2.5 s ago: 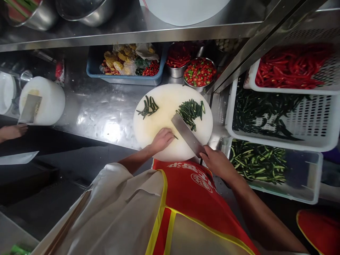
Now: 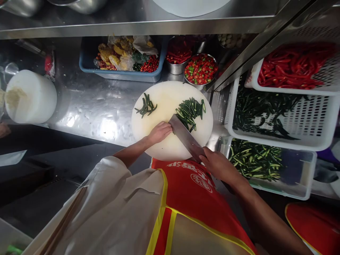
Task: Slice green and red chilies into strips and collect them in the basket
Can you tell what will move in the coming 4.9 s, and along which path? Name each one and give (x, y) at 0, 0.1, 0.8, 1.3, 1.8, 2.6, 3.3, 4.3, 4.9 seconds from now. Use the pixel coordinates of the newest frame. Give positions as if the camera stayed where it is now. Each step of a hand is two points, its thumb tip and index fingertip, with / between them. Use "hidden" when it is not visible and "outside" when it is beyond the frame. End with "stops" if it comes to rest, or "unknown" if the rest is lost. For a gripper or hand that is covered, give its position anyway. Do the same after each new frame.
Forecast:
steel cleaver: (187, 138) (186, 137) (184, 141) (188, 135) (186, 137) (178, 129) (187, 135) (188, 139) (188, 140)
green chili: hidden hidden (154, 108) (169, 128) (172, 129) (171, 128) hidden hidden hidden
green chili: hidden hidden hidden hidden hidden hidden (167, 121) (174, 134) (174, 134)
left hand: (172, 132)/(174, 132) (172, 132)/(173, 132) (158, 111)/(156, 111) (166, 126)/(166, 126) (173, 133)/(172, 131) (172, 130)/(172, 131) (166, 121)/(169, 120) (174, 134)/(174, 133) (173, 133)/(173, 134)
right hand: (201, 156)/(202, 156) (197, 153)/(198, 154) (198, 158)/(199, 160) (200, 153)/(202, 154) (201, 154)/(202, 154) (191, 145)/(192, 145) (199, 151)/(199, 152) (200, 158)/(201, 159) (202, 158)/(202, 159)

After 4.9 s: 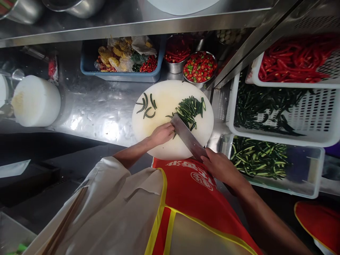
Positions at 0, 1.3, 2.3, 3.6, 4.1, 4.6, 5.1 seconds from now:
steel cleaver: (189, 138) (187, 137) (189, 137) (184, 136) (185, 138) (180, 127) (185, 139)
curved green chili: (150, 115) (150, 115) (150, 115) (166, 126) (173, 135) (174, 134) hidden
left hand: (173, 132)/(173, 133) (173, 134)/(175, 134) (171, 133)/(174, 134) (163, 128)/(165, 127) (171, 133)/(173, 133) (169, 128)/(170, 130) (154, 106)/(154, 106)
right hand: (203, 156)/(203, 157) (202, 155)/(204, 157) (208, 152)/(208, 152) (201, 152)/(201, 154) (203, 153)/(204, 154) (193, 142)/(195, 143) (200, 156)/(201, 157)

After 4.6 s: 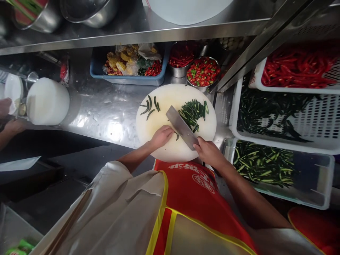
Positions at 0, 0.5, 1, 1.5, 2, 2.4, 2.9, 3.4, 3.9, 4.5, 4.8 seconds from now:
steel cleaver: (183, 129) (188, 141) (189, 137) (187, 138) (187, 140) (181, 130) (189, 137) (187, 140) (178, 130) (187, 139) (183, 139)
green chili: hidden (158, 106) (166, 121) (173, 135) (174, 133) (173, 132) hidden hidden hidden hidden hidden
green chili: hidden hidden (156, 104) (156, 104) (156, 104) (156, 104) (165, 103) (175, 136) (176, 136) hidden hidden
green chili: hidden hidden hidden hidden hidden hidden hidden hidden hidden (161, 122) (171, 134)
left hand: (172, 130)/(173, 132) (158, 108)/(158, 108) (166, 126)/(167, 126) (172, 136)/(175, 135) (174, 136)/(175, 136) (171, 129)/(172, 131) (162, 109)/(163, 109) (175, 136)/(176, 137) (175, 137)/(176, 137) (159, 123)/(162, 123) (170, 137)/(172, 137)
right hand: (196, 145)/(197, 146) (203, 158)/(204, 160) (202, 154)/(203, 156) (200, 155)/(201, 156) (202, 158)/(203, 159) (194, 147)/(195, 148) (200, 154)/(201, 156) (202, 159)/(203, 160) (191, 148)/(192, 148) (201, 156)/(202, 158) (198, 156)/(199, 158)

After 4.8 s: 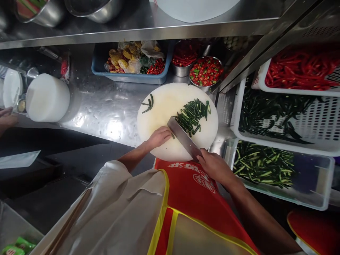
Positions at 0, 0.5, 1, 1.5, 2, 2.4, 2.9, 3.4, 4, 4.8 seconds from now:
steel cleaver: (184, 139) (175, 132) (181, 143) (189, 133) (188, 134) (188, 139) (183, 136) (182, 126) (184, 138) (184, 137)
green chili: (152, 100) (152, 100) (152, 100) (158, 100) (172, 133) (176, 134) (174, 134) (172, 131) hidden hidden
curved green chili: hidden hidden hidden hidden (148, 106) (148, 106) (148, 106) (148, 106) (146, 105) (173, 134)
left hand: (172, 136)/(173, 137) (172, 137)/(173, 138) (150, 105)/(151, 104) (156, 105)/(158, 103) (170, 132)/(173, 131) (175, 134)/(175, 135) (174, 134)/(174, 135) (159, 122)/(160, 123) (147, 112)/(149, 113) (172, 135)/(172, 133)
right hand: (199, 156)/(200, 158) (189, 148)/(190, 148) (196, 157)/(197, 159) (201, 151)/(202, 152) (200, 151)/(201, 153) (202, 156)/(203, 158) (195, 152)/(197, 153) (192, 144)/(194, 145) (198, 154)/(200, 156) (198, 154)/(199, 156)

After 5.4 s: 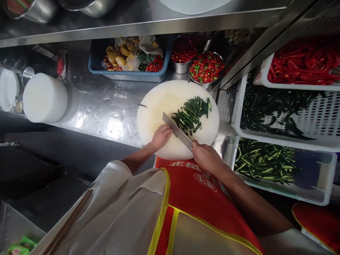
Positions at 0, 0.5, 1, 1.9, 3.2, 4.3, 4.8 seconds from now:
steel cleaver: (178, 132) (168, 120) (182, 136) (177, 140) (205, 120) (206, 129) (190, 132)
large bunch of green chili strips: (192, 114) (192, 114) (192, 114) (192, 114) (192, 114) (200, 126) (193, 125)
left hand: (172, 133)/(174, 133) (168, 131)/(170, 131) (168, 133)/(169, 133) (142, 108)/(145, 106) (171, 128)/(172, 129) (200, 126)/(191, 112) (192, 121)/(190, 114)
right hand: (193, 149)/(194, 149) (184, 138)/(183, 137) (198, 151)/(199, 152) (195, 154)/(196, 155) (209, 143)/(209, 145) (207, 147)/(205, 146) (189, 148)/(190, 146)

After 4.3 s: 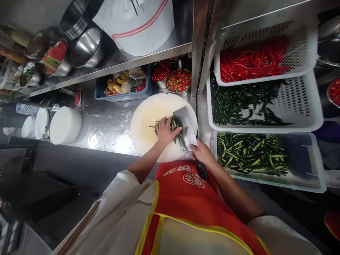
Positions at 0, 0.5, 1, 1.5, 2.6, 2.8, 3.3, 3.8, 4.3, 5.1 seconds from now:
steel cleaver: (185, 129) (173, 134) (181, 145) (262, 175) (275, 183) (271, 184) (259, 182) (186, 144) (163, 138) (260, 181)
large bunch of green chili strips: (173, 126) (169, 127) (186, 130) (285, 167) (243, 154) (241, 152) hidden hidden hidden hidden
small bunch of green chili strips: hidden (156, 128) (156, 128) (156, 128) (156, 128) (156, 128) (156, 128) (162, 133) (161, 131) (241, 157)
left hand: (180, 127)/(171, 117) (173, 124)/(170, 118) (189, 131)/(190, 122) (279, 162)/(284, 151) (239, 157)/(247, 149) (232, 156)/(239, 144) (216, 137)/(219, 132) (163, 132)/(159, 123) (165, 132)/(164, 126) (251, 161)/(252, 156)
right hand: (189, 145)/(188, 145) (173, 148)/(174, 147) (174, 154)/(176, 153) (247, 190)/(248, 191) (262, 207)/(261, 203) (258, 208)/(257, 204) (244, 205)/(246, 204) (185, 161)/(188, 162) (161, 153)/(163, 152) (253, 201)/(252, 199)

